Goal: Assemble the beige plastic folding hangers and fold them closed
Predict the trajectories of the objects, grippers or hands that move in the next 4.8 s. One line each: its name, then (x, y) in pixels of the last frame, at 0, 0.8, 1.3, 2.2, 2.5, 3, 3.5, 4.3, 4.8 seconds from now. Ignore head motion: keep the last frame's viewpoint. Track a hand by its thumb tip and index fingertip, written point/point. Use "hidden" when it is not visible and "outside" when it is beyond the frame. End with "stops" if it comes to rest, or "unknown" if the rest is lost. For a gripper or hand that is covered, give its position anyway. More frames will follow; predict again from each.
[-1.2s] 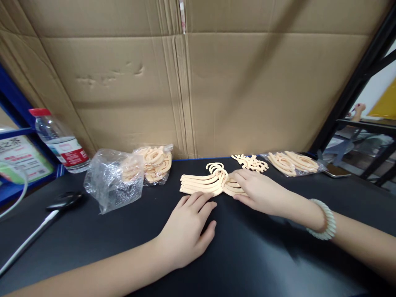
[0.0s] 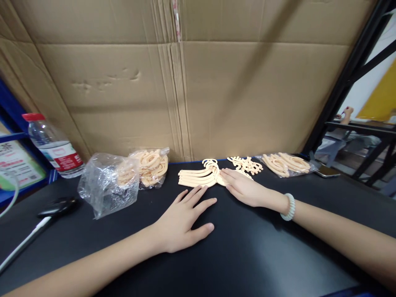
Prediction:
beige plastic hanger: (217, 181) (211, 182) (214, 180) (213, 181) (213, 181) (214, 181) (212, 188) (211, 184) (207, 181)
small beige hook piece: hidden hidden hidden hidden hidden (257, 169) (256, 160) (244, 161) (250, 170)
left hand: (212, 228)/(217, 201) (205, 213)/(208, 194) (207, 215)/(208, 193) (199, 209)/(206, 201) (199, 207)/(205, 200) (197, 206)/(202, 195) (196, 203)/(201, 197) (194, 198)/(196, 198) (192, 194)/(196, 191)
right hand: (227, 185)/(219, 173) (223, 186)/(213, 175) (223, 183)/(215, 173) (236, 199)/(230, 204) (254, 167)/(250, 170) (251, 171)/(252, 173) (259, 162)/(261, 168) (250, 169)/(253, 172) (246, 180)/(248, 180)

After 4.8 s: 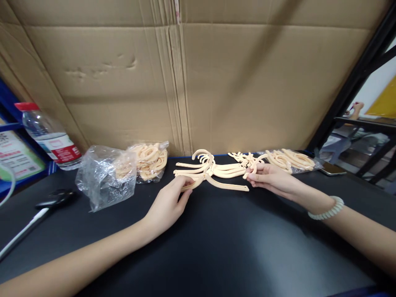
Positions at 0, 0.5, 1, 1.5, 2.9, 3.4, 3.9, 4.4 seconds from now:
beige plastic hanger: (206, 177) (204, 177) (205, 178) (201, 175) (198, 170) (199, 170) (203, 178) (205, 190)
small beige hook piece: (251, 166) (250, 168) (250, 168) (251, 167) (252, 167) (250, 168) (255, 185) hidden
left hand: (190, 189)/(194, 186) (190, 189)/(193, 186) (189, 189)/(193, 186) (186, 187)/(191, 185) (185, 184)/(190, 183) (187, 186)/(191, 181) (188, 191)/(192, 181) (194, 200)/(198, 195)
right hand: (247, 176)/(249, 176) (247, 180)/(249, 181) (245, 180)/(249, 181) (243, 179)/(248, 180) (242, 179)/(247, 180) (241, 179)/(244, 178) (267, 154)/(266, 164) (240, 194)/(241, 193)

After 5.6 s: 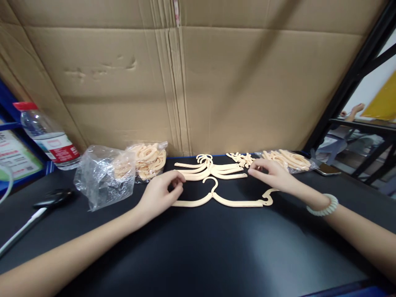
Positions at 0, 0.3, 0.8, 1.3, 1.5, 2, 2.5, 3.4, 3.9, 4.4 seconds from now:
beige plastic hanger: (209, 173) (209, 173) (209, 174) (209, 174) (209, 174) (209, 174) (207, 175) (203, 161) (203, 160) (198, 154)
small beige hook piece: hidden hidden hidden hidden hidden (257, 163) (262, 158) (256, 162) (241, 181) (244, 176)
left hand: (182, 189)/(187, 189) (173, 175)/(179, 174) (176, 178)/(182, 176) (178, 179)/(183, 179) (179, 180)/(184, 180) (181, 181)/(185, 181) (179, 179)/(179, 180) (170, 171)/(171, 172) stops
right hand: (247, 174)/(251, 180) (258, 164)/(260, 169) (261, 167)/(255, 168) (260, 168)/(254, 168) (258, 170)/(252, 169) (257, 162)/(251, 165) (270, 149)/(262, 153) (254, 160)/(255, 165) (242, 179)/(252, 182) (249, 181)/(252, 185)

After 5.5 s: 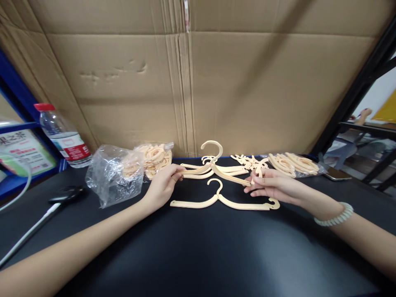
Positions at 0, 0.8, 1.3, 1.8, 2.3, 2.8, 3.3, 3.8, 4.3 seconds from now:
beige plastic hanger: (212, 166) (213, 168) (213, 166) (212, 160) (210, 160) (212, 169) (217, 201) (218, 209) (214, 198)
small beige hook piece: (258, 172) (257, 171) (259, 167) (263, 164) (263, 163) (266, 172) (271, 223) (279, 235) (274, 216)
left hand: (180, 173)/(184, 174) (180, 173)/(185, 174) (180, 174)/(186, 174) (181, 173)/(186, 175) (188, 178)/(191, 175) (189, 182)/(190, 183) (187, 199)/(183, 203) (193, 218)/(189, 214) (193, 210)/(191, 211)
right hand: (252, 178)/(253, 181) (252, 179)/(256, 183) (250, 178)/(255, 181) (250, 176)/(255, 178) (252, 171)/(252, 171) (264, 159)/(262, 169) (301, 142)/(298, 164) (272, 241)/(260, 219) (268, 233)/(277, 225)

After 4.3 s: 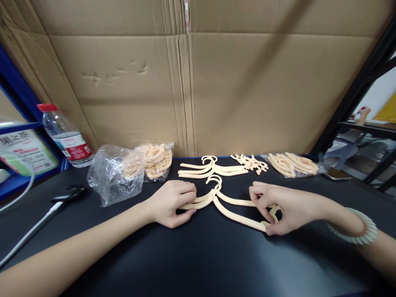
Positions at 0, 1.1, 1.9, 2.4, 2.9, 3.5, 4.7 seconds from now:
beige plastic hanger: (216, 192) (213, 185) stops
beige plastic hanger: (214, 197) (213, 189) stops
small beige hook piece: (273, 214) (262, 188) (260, 192) (265, 189) stops
left hand: (193, 208)/(191, 210) (193, 197)/(195, 192) (190, 188)/(191, 187) (182, 179)/(187, 173) (185, 181)/(188, 173) (183, 180)/(189, 177) (189, 182)/(193, 181)
right hand: (267, 232)/(276, 224) (251, 194)/(251, 192) (246, 196)/(244, 194) (240, 224)/(239, 230) (241, 220)/(240, 225) (241, 218)/(239, 223) (241, 216)/(239, 222)

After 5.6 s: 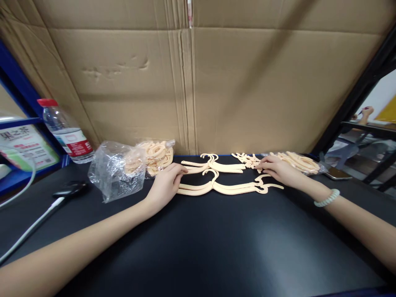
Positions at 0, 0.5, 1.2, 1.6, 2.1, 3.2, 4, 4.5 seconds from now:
beige plastic hanger: (209, 166) (212, 165) (211, 160) (207, 152) (213, 162) (214, 164) (216, 160) (214, 158)
small beige hook piece: hidden (258, 162) (265, 153) (253, 154) (262, 150) (261, 163) (264, 163) (263, 159)
right hand: (263, 169)/(255, 170) (263, 166)/(258, 168) (275, 151)/(269, 151) (267, 156)/(261, 155) (258, 167)/(261, 162) (253, 172)/(257, 177) (251, 174)/(259, 174) (253, 169)/(253, 170)

